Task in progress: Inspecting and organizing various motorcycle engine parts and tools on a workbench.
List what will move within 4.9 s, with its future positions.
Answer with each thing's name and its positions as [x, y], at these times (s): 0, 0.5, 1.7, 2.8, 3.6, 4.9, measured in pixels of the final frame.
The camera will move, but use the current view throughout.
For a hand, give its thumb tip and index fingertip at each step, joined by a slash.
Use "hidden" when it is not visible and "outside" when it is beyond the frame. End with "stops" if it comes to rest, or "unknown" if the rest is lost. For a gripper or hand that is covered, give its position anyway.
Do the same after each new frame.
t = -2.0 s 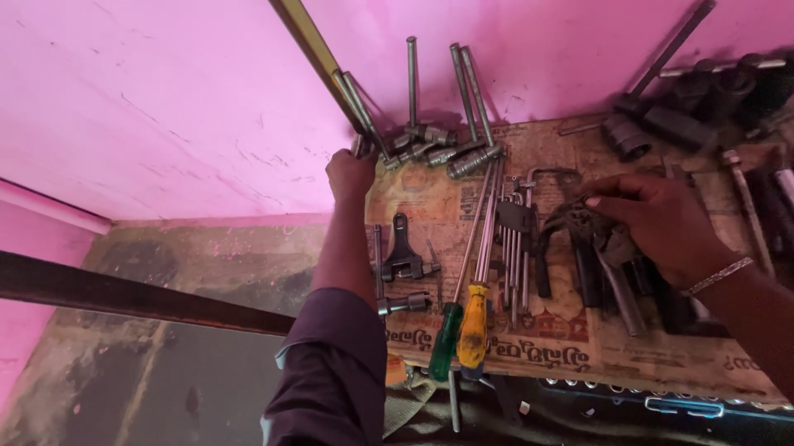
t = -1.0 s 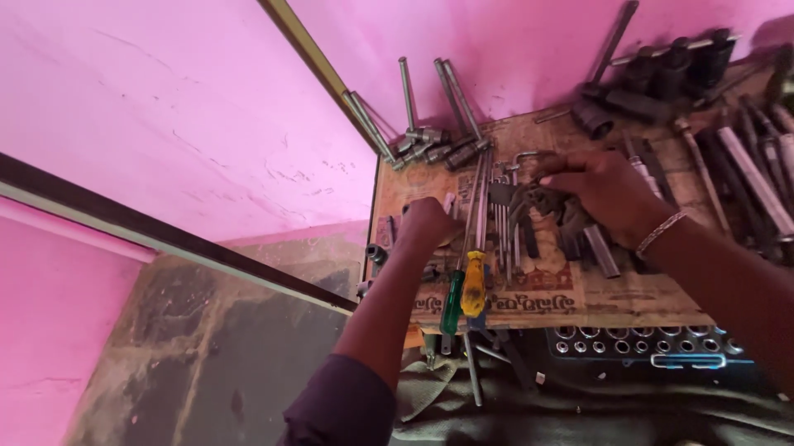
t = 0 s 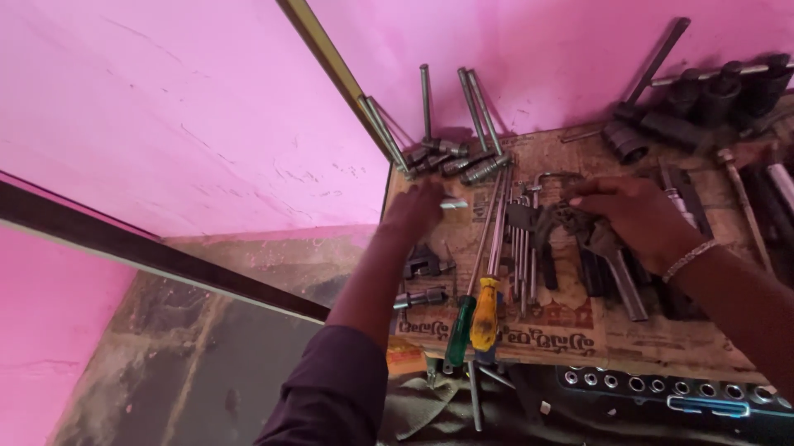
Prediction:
dirty brown rag: [578, 224] [569, 220] [471, 248] [548, 294] [536, 293] [489, 291]
small steel tube spanners: [452, 203] [417, 205] [399, 215] stops
pair of T-handle socket wrenches: [481, 149] [481, 149] [481, 149] [480, 137] [477, 146] [380, 190]
left hand: [440, 210]/[437, 188] [412, 226]/[408, 181] [444, 217]/[483, 223] [512, 279]/[510, 273] [504, 281]/[501, 274] [455, 279]/[455, 280]
right hand: [581, 205]/[569, 200] [568, 198]/[557, 195] [485, 257]/[458, 224] [478, 121]/[496, 114] [509, 116]/[510, 113] [449, 130]/[454, 115]

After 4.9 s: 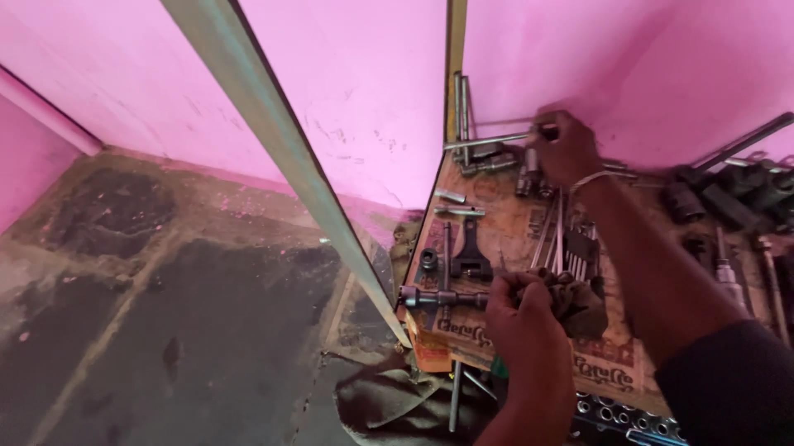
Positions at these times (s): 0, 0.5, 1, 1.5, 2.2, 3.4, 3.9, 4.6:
dirty brown rag: [574, 305] [580, 273] [559, 320] [545, 299] [531, 276] [510, 258] [528, 285] hidden
single T-handle socket wrench: [527, 139] [569, 210] [559, 239] [583, 276] [550, 165] [573, 168] stops
pair of chrome T-handle socket wrenches: [470, 151] [470, 151] [470, 151] [470, 151] [470, 151] [493, 127] [506, 146] [503, 245]
left hand: [538, 284]/[536, 285] [617, 263]/[531, 208] [547, 251]/[561, 245] [590, 298]/[546, 275] [551, 271]/[531, 264] [527, 252]/[519, 250] [518, 237]/[501, 235] [510, 250]/[514, 258]
right hand: [530, 135]/[539, 121] [568, 188]/[585, 174] [596, 283]/[558, 264] [657, 316]/[644, 283] [545, 146]/[554, 151] [480, 123]/[480, 131] [516, 121]/[504, 129] [580, 231]/[577, 170]

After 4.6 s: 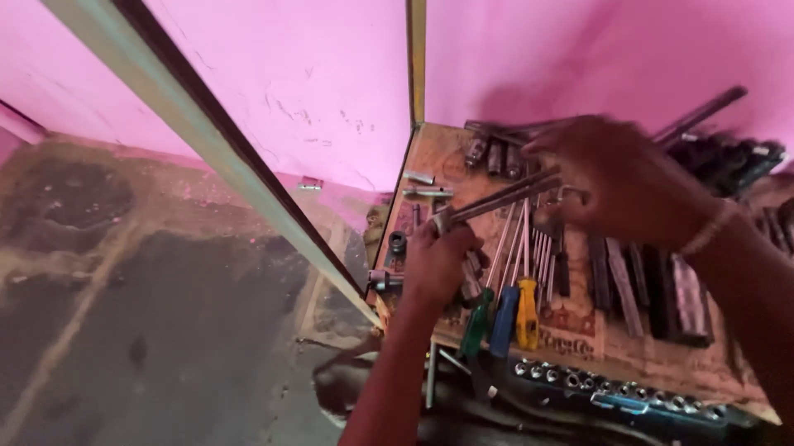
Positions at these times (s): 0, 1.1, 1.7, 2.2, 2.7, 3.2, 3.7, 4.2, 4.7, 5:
pair of chrome T-handle socket wrenches: [462, 229] outside outside outside outside outside outside outside outside outside
left hand: [469, 234]/[473, 241] [604, 439]/outside outside outside outside outside outside outside outside outside
right hand: [532, 212]/[528, 151] outside outside outside outside outside outside outside outside outside

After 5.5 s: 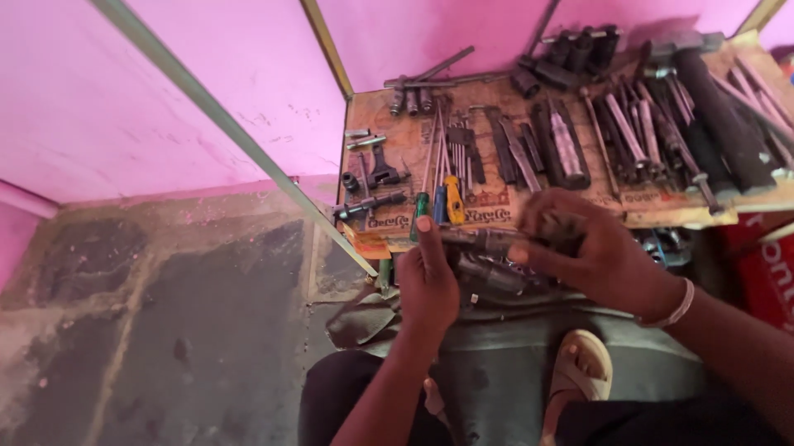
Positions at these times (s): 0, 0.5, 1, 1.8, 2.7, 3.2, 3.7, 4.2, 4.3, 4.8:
dirty brown rag: [553, 230] [591, 239] [581, 231] [574, 235] [574, 217] [529, 266] [594, 188] [571, 275] [585, 273] [524, 252]
pair of chrome T-handle socket wrenches: [481, 258] [488, 274] [445, 273] [435, 271] [461, 265] [477, 300] [440, 274] [490, 301] [493, 304] [472, 258]
left hand: [425, 223]/[435, 271] [432, 229]/[474, 279] [405, 221]/[439, 309] [400, 221]/[433, 305] [436, 216]/[468, 264] [467, 239]/[500, 266] [412, 223]/[441, 295] [479, 240]/[505, 289] [476, 240]/[502, 290] [425, 218]/[455, 264]
right hand: [521, 268]/[524, 240] [541, 264]/[551, 226] [556, 241]/[528, 204] [552, 247]/[545, 213] [576, 236]/[558, 201] [530, 293]/[514, 243] [602, 218]/[574, 180] [558, 304]/[536, 266] [562, 283]/[556, 278] [534, 256]/[511, 220]

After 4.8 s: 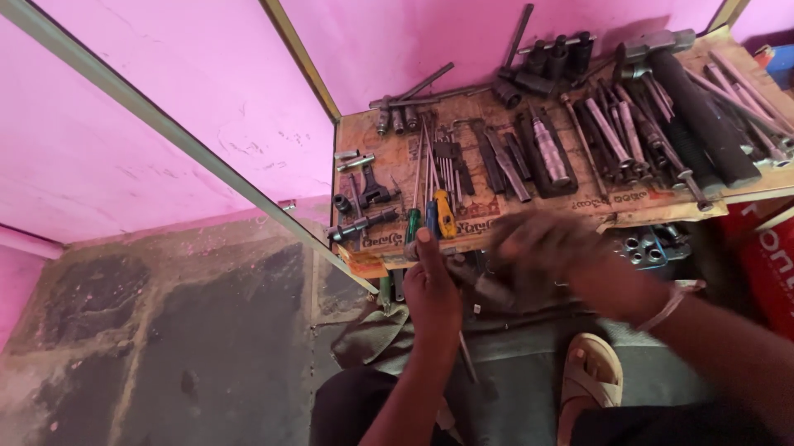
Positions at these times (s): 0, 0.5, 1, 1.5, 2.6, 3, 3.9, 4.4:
dirty brown rag: [519, 266] [538, 266] [487, 256] [546, 223] [572, 196] [553, 229] [547, 228] [537, 231]
pair of chrome T-handle socket wrenches: [469, 275] [461, 238] [452, 232] [472, 269] [472, 241] [473, 239] [477, 245] [476, 245]
left hand: [420, 239]/[453, 282] [426, 216]/[409, 201] [424, 196]/[446, 233] [465, 227]/[460, 270] [427, 207]/[451, 232] [427, 207]/[447, 236] [432, 212]/[466, 232] [430, 207]/[460, 232]
right hand: [529, 269]/[504, 235] [539, 290]/[510, 255] [496, 271]/[474, 225] [542, 263]/[503, 231] [563, 221]/[560, 198] [547, 232]/[551, 228] [533, 202]/[523, 200] [502, 253]/[514, 197]

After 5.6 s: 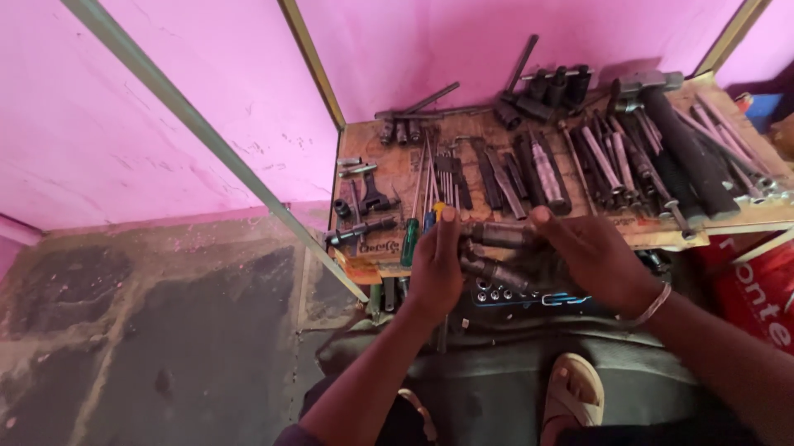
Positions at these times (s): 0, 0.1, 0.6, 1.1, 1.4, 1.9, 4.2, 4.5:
dirty brown rag: [548, 263] [556, 257] [548, 260] [547, 276] [549, 300] [535, 282] [430, 113] [460, 148]
pair of T-handle socket wrenches: [401, 124] [401, 124] [401, 124] [401, 124] [401, 124] [401, 124] [359, 116] [340, 117]
single T-handle socket wrench: [414, 115] [414, 115] [414, 115] [414, 115] [414, 115] [414, 115] [367, 107] [348, 109]
pair of chrome T-handle socket wrenches: [488, 253] [489, 255] [483, 256] [488, 257] [488, 258] [490, 263] hidden [397, 201]
left hand: [446, 214]/[479, 239] [446, 216]/[474, 245] [447, 218]/[475, 247] [452, 219]/[479, 244] [455, 218]/[476, 248] [514, 294]/[483, 255] unknown
right hand: [546, 227]/[545, 247] [518, 259]/[524, 225] [515, 257]/[519, 241] [529, 230]/[528, 258] [507, 292]/[506, 269] [508, 295]/[498, 244] [424, 94]/[424, 73] [460, 143]/[458, 139]

